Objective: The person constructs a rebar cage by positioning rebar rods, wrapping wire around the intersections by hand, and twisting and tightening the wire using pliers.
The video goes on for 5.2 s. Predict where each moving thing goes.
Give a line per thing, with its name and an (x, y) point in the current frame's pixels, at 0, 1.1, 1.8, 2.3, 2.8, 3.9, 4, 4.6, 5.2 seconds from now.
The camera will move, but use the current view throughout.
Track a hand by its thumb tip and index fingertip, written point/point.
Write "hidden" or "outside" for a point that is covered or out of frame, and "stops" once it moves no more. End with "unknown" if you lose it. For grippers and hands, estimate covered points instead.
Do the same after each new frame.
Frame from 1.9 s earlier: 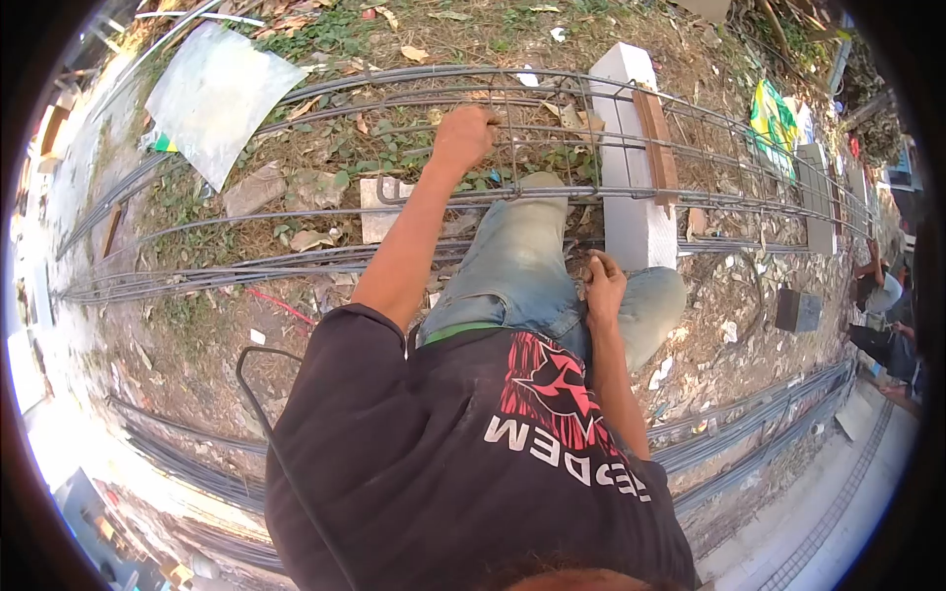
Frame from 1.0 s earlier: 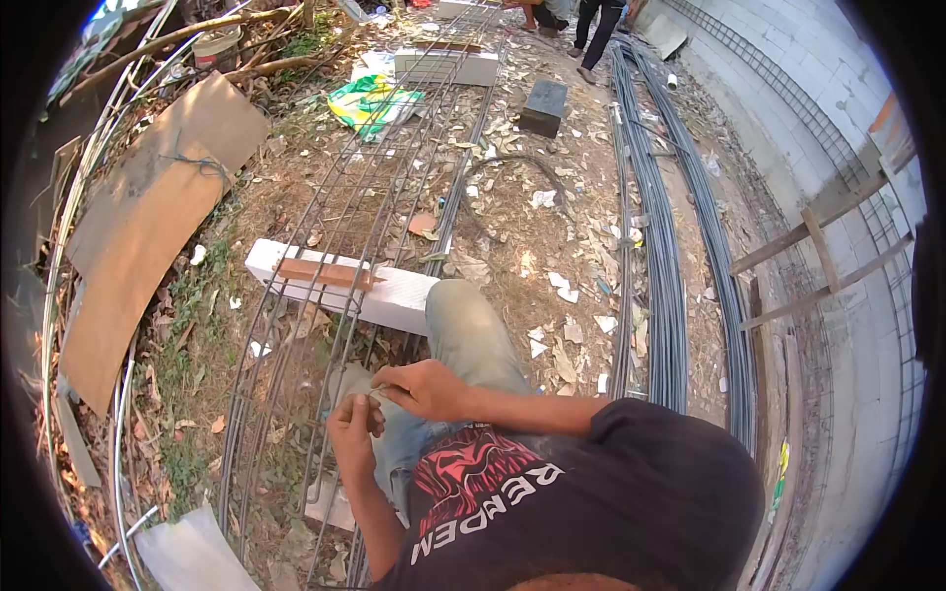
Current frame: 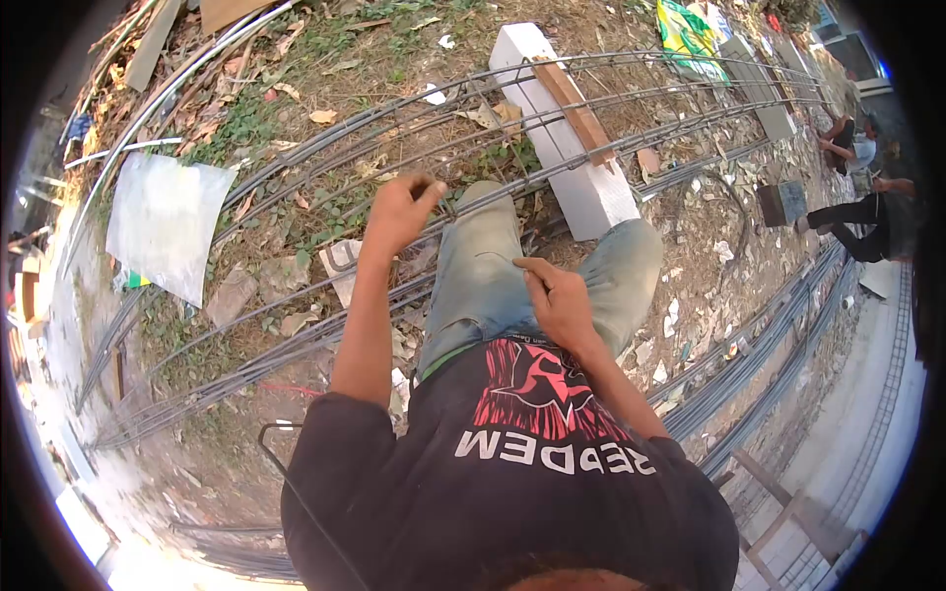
short piece of tie wire: (445, 197) hidden hidden (418, 157) (409, 150) (424, 161) (423, 161) (420, 147) (416, 148)
left hand: (441, 190)/(429, 197) (417, 163)/(410, 167) (415, 164)/(407, 164) (414, 159)/(407, 159) (406, 144)/(397, 164) (415, 158)/(413, 156) stops
right hand: (530, 276)/(521, 262) (564, 286)/(555, 276) (555, 284)/(551, 275) (529, 221)/(519, 220) (440, 179)/(441, 178) (430, 174)/(439, 172) (434, 176)/(443, 171) (430, 132)/(428, 126) (440, 159)/(421, 135)

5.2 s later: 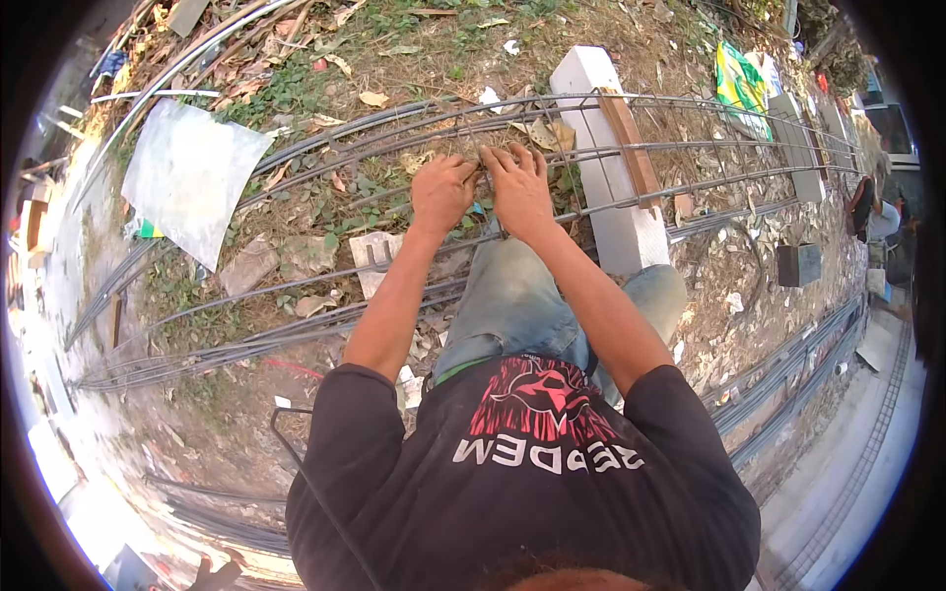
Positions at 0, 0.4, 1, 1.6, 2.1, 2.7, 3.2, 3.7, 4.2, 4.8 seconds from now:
right hand: (502, 179)/(489, 150) (516, 168)/(505, 155) (504, 197)/(500, 178) (511, 168)/(506, 163) (489, 145)/(486, 143) (545, 155)/(546, 160) (489, 188)/(493, 186) (489, 198)/(493, 194) (477, 201)/(490, 173) (474, 204)/(473, 174)

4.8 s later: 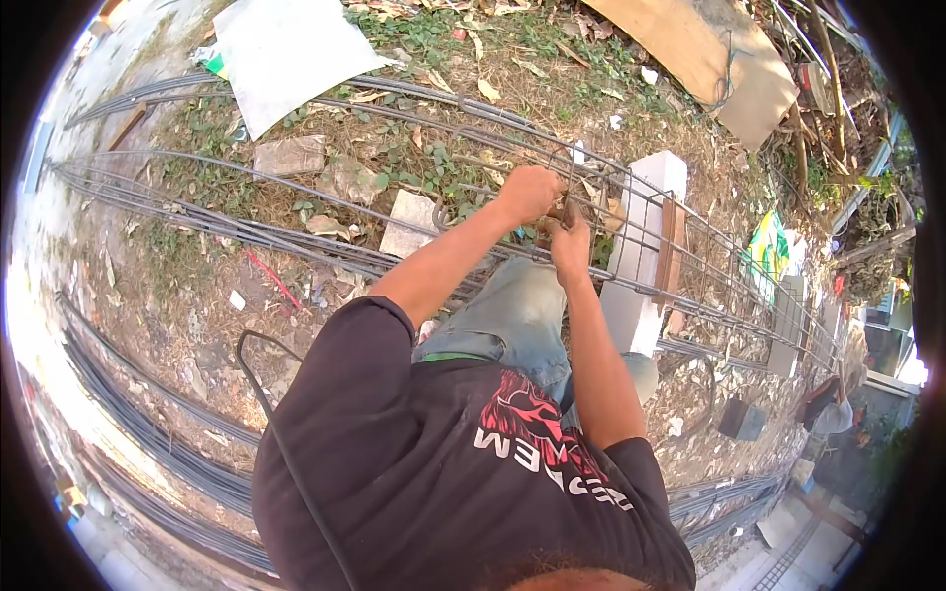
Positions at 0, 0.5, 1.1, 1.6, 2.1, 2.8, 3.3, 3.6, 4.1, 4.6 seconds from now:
long-handled pliers: hidden hidden hidden hidden hidden hidden hidden hidden (614, 307) (733, 306)
left hand: (553, 199)/(553, 192) (556, 196)/(561, 189) (525, 173)/(525, 157) (565, 270)/(574, 244) (557, 283)/(572, 254) (555, 278)/(570, 251) (550, 279)/(567, 248) (563, 260)/(558, 231) (561, 197)/(564, 203) (566, 201)/(569, 201)
right hand: (548, 221)/(557, 198) (549, 226)/(562, 197) (763, 319)/(784, 313) (594, 313)/(588, 312) (553, 303)/(550, 312) (552, 308)/(545, 319) (538, 303)/(543, 294) (542, 306)/(542, 305) (621, 324)/(628, 317) (769, 272)/(750, 243)

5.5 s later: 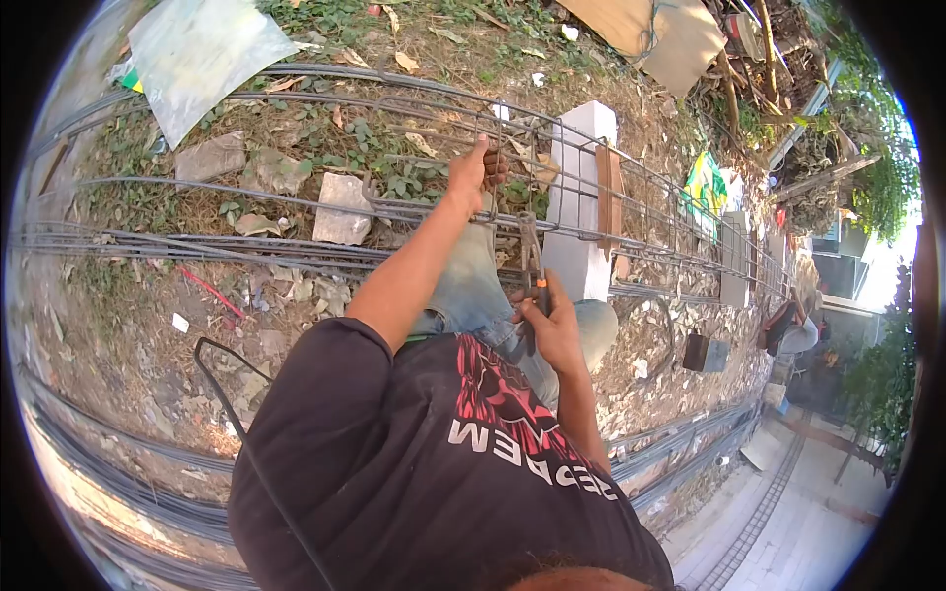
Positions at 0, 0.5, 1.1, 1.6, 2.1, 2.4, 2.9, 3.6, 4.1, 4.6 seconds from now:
long-handled pliers: (534, 269) (580, 240) (539, 138) (534, 135) (529, 139) (531, 140) (537, 137) (535, 137) (534, 137) (530, 149)
right hand: (526, 302)/(535, 272) (601, 272)/(597, 257) (582, 150)/(571, 132) (576, 139)/(564, 121) (571, 140)/(553, 114) (579, 146)/(561, 123) (579, 141)/(571, 124) (582, 138)/(571, 113) (579, 143)/(573, 127) (560, 163)/(568, 150)

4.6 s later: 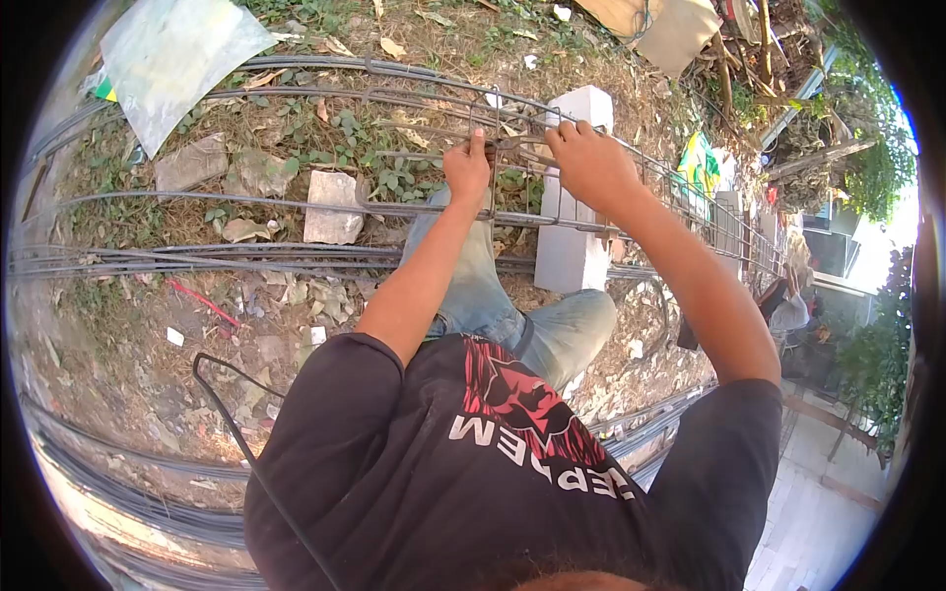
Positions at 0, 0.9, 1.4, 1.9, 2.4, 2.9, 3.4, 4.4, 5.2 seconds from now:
long-handled pliers: (532, 146) (536, 178) (550, 154) (546, 173) (540, 152) (535, 137) (548, 135) (624, 329) (549, 358)
left hand: (480, 129)/(492, 154) (480, 130)/(491, 153) (482, 127)/(490, 157) (479, 128)/(491, 156) (480, 129)/(491, 153) (479, 128)/(490, 156) (480, 130)/(491, 148) (505, 138)/(502, 150) (621, 282)/(621, 278)
right hand: (564, 161)/(572, 147) (553, 209)/(567, 186) (553, 159)/(567, 171) (556, 181)/(575, 183) (560, 165)/(577, 165) (570, 146)/(565, 133) (564, 160)/(576, 143) (629, 325)/(620, 310) (552, 355)/(556, 356)

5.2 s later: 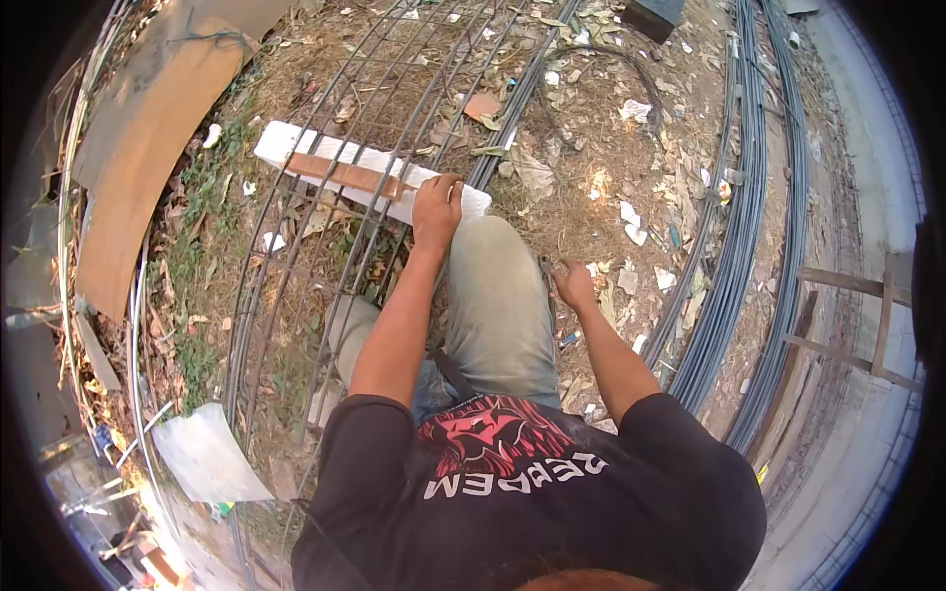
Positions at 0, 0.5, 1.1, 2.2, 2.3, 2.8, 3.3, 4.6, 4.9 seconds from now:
left hand: (459, 188)/(456, 183) (471, 186)/(468, 176) (468, 186)/(467, 176) (312, 489)/(370, 496) (288, 518)/(340, 530) (211, 517)/(220, 510) (361, 375)/(396, 372) (285, 432)/(299, 397) (284, 416)/(311, 400)
right hand: (554, 269)/(564, 258) (505, 99)/(517, 101) (553, 299)/(555, 299) (541, 116)/(569, 106) (520, 121)/(542, 114) (501, 409)/(502, 401) (405, 459)/(397, 454) (335, 418)/(325, 411) (347, 437)/(339, 427)

